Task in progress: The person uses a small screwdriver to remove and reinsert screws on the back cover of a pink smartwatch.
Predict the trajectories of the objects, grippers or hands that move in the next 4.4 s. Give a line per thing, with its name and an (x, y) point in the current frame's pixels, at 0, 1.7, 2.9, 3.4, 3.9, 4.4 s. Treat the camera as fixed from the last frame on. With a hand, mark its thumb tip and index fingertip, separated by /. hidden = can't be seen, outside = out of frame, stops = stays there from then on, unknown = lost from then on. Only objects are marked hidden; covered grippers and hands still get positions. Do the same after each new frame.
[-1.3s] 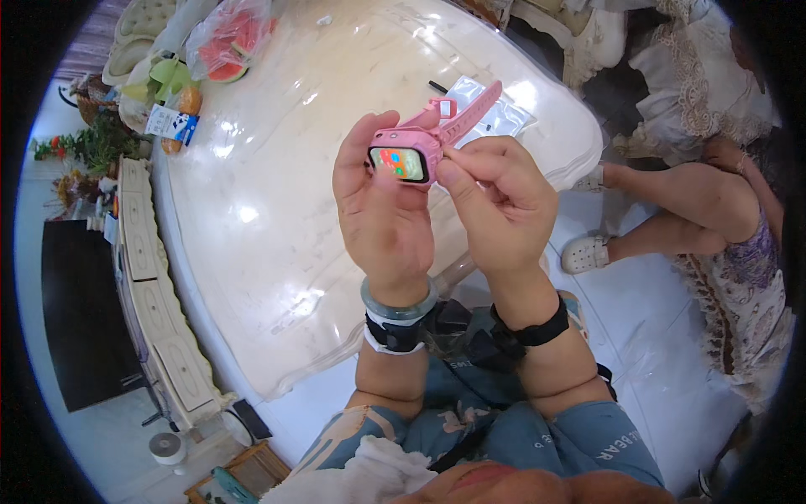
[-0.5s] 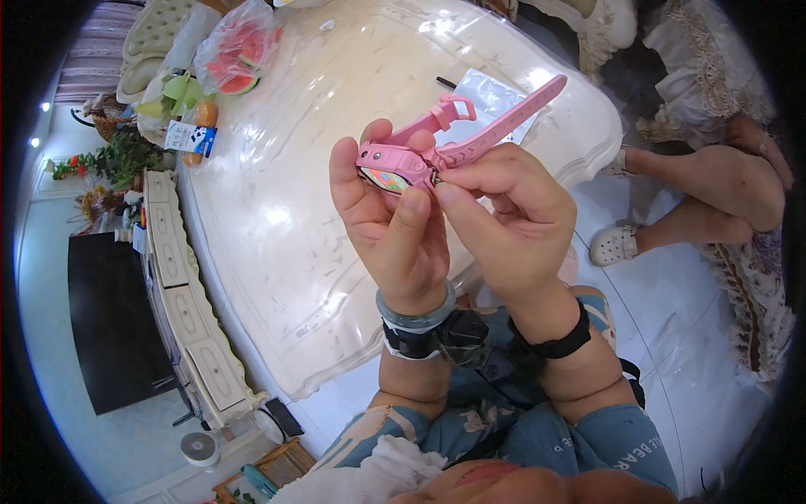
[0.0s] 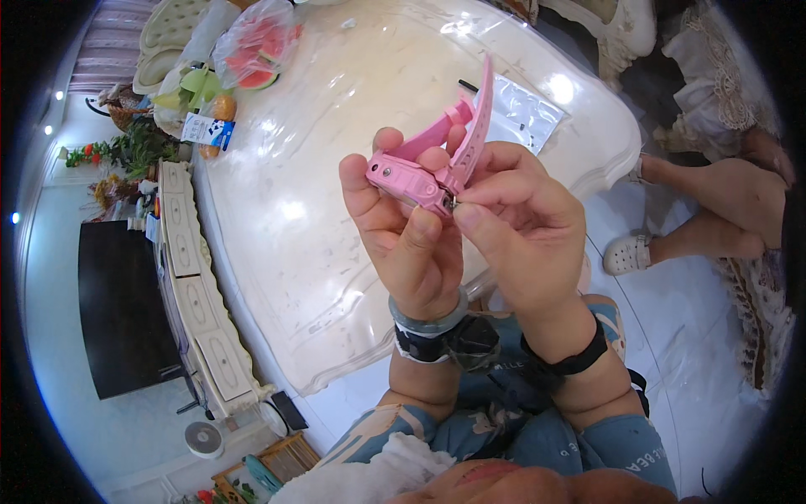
pink smartwatch body: (408, 184) hidden hidden (437, 179) (449, 177) (451, 178)
pink watch strap: (467, 154) (546, 138) (557, 155) (532, 168) (539, 167) (539, 167)
left hand: (428, 222)/(341, 153) (471, 189)/(392, 118) (454, 221)/(354, 149) (485, 211)/(379, 136) (493, 210)/(405, 127) (489, 205)/(410, 130)
right hand: (459, 216)/(468, 195) (493, 180)/(493, 164) (476, 203)/(492, 150) (489, 197)/(499, 156) (502, 191)/(504, 151) (511, 192)/(499, 162)

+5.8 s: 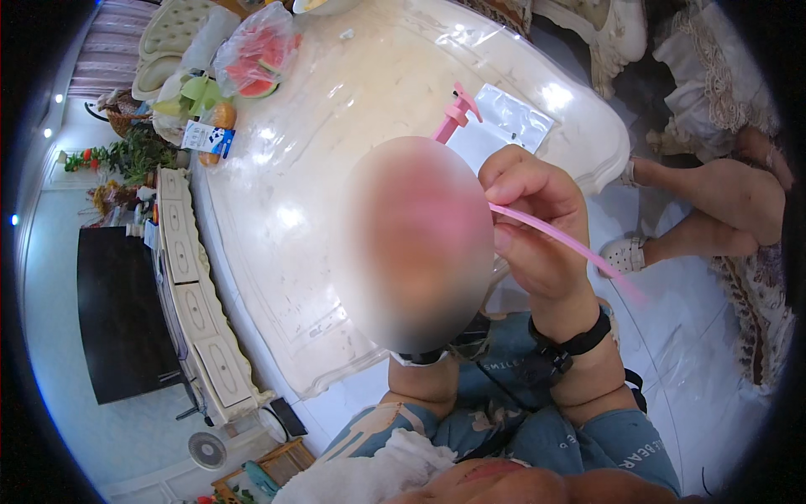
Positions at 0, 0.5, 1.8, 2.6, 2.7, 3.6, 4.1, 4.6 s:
pink smartwatch body: hidden hidden (443, 200) (446, 199) (444, 197) (479, 163) (492, 157) hidden
pink watch strap: (523, 218) (529, 191) (540, 205) (527, 171) (529, 171) (534, 138) hidden hidden
left hand: (477, 256)/(381, 188) (484, 227)/(398, 146) (485, 235)/(390, 150) (490, 210)/(381, 140) (492, 212)/(375, 138) (493, 202)/(432, 123) (479, 211)/(423, 135) (478, 215)/(427, 140)
right hand: (477, 237)/(490, 204) (482, 214)/(487, 186) (482, 225)/(500, 197) (493, 203)/(480, 163) (494, 201)/(478, 163) (529, 157)/(495, 147) (559, 140)/(517, 125) (557, 145)/(518, 125)

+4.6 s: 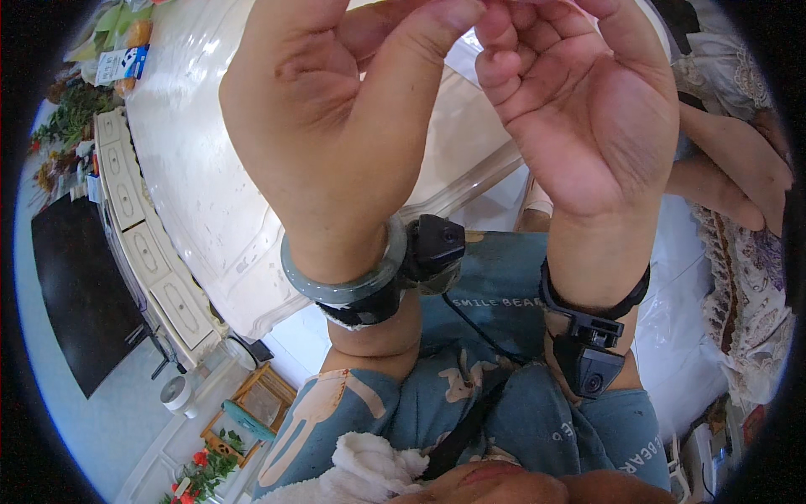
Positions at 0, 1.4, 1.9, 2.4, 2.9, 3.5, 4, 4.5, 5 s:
pink smartwatch body: hidden (419, 8) (385, 36) (401, 67) (409, 85) (403, 61) (362, 55) (356, 50) (368, 30)
pink watch strap: hidden outside (559, 17) (546, 85) (564, 86) (553, 54) outside outside outside
left hand: (453, 87)/outside (444, 53)/outside (465, 99)/outside (458, 95)/(425, 17) (466, 95)/(435, 34) (456, 79)/(404, 12) (430, 62)/outside (439, 61)/outside (437, 47)/outside
right hand: (600, 2)/outside (525, 6)/outside (477, 79)/outside (475, 87)/(469, 5) (484, 109)/(494, 18) (486, 58)/(508, 34) (461, 56)/(465, 24) (456, 56)/(475, 26) (459, 37)/(471, 4)

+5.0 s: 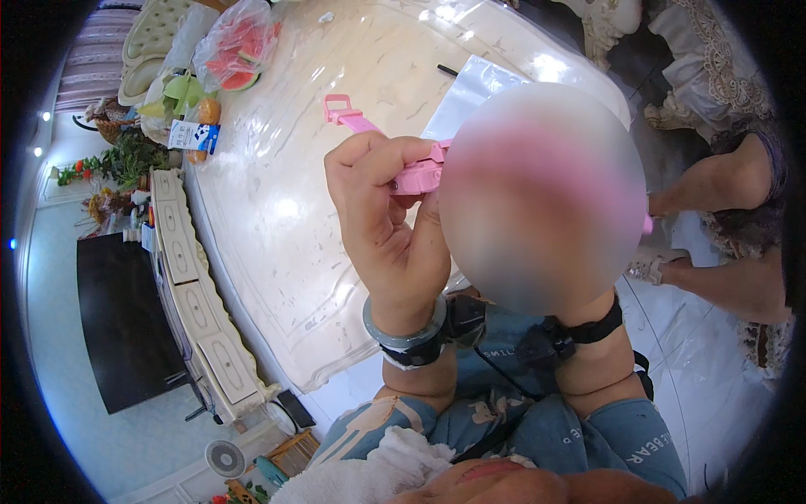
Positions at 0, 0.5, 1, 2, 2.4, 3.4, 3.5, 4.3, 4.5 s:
pink smartwatch body: (418, 176) (432, 160) (431, 151) (431, 142) (425, 144) (413, 151) (419, 145) (424, 160) (425, 178)
pink watch strap: (359, 123) (495, 117) (478, 106) (500, 105) (511, 107) (507, 112) (505, 108) (500, 111) (486, 119)
left hand: (456, 181)/(412, 147) (451, 166)/(429, 138) (463, 162)/(417, 127) (440, 171)/(387, 120) (452, 178)/(378, 122) (449, 179)/(364, 126) (455, 177)/(365, 121) (438, 179)/(396, 119) (436, 187)/(417, 143)
right hand: (465, 179)/(469, 162) (470, 160)/(466, 140) (472, 149)/(471, 134) (479, 143)/(478, 127) (472, 162)/(478, 142) (460, 166)/(463, 149) (469, 155)/(470, 140) (467, 166)/(469, 148) (470, 182)/(461, 159)

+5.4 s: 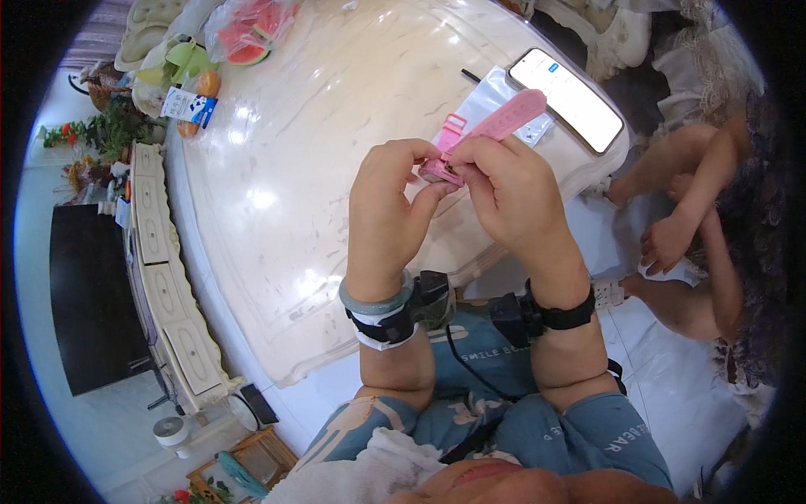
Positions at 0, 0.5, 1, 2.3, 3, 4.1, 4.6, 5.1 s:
pink smartwatch body: (440, 173) (440, 167) (432, 175) (416, 183) (428, 188) (434, 186) (448, 201) (452, 208)
pink watch strap: (489, 129) (504, 126) (497, 125) (521, 139) stops
left hand: (439, 181)/(436, 156) (451, 182)/(431, 149) (447, 190)/(432, 155) (441, 192)/(421, 157) (453, 201)/(442, 166) (464, 210)/(442, 166) (461, 208)/(456, 180) (453, 214)/(449, 187)
right hand: (467, 169)/(465, 161) (473, 165)/(469, 153) (468, 163)/(462, 154) (461, 174)/(456, 166) (477, 184)/(466, 177) (484, 202)/(479, 188) (481, 208)/(479, 184) (485, 206)/(471, 187)

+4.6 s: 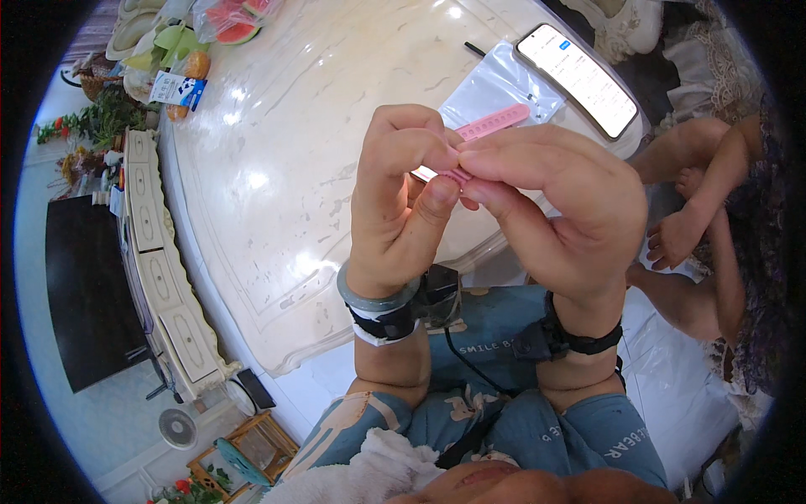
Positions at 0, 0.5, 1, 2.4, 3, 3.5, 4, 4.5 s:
pink smartwatch body: (443, 175) (448, 184) (341, 172) (307, 170) (307, 167) (314, 167) (310, 171) (327, 166)
pink watch strap: (486, 125) (486, 125) (486, 125) (411, 160) (363, 184) stops
left hand: (458, 184)/(453, 153) (449, 190)/(445, 160) (340, 194)/(294, 157) (299, 191)/(257, 154) (293, 196)/(241, 154) (292, 203)/(247, 146) (269, 216)/(249, 164) (277, 192)/(260, 150)
right hand: (481, 184)/(478, 157) (485, 182)/(469, 160) (577, 121)/(570, 103) (511, 172)/(496, 142) (553, 149)/(550, 132) (574, 145)/(572, 142) (551, 151)/(543, 133) (490, 202)/(485, 182)

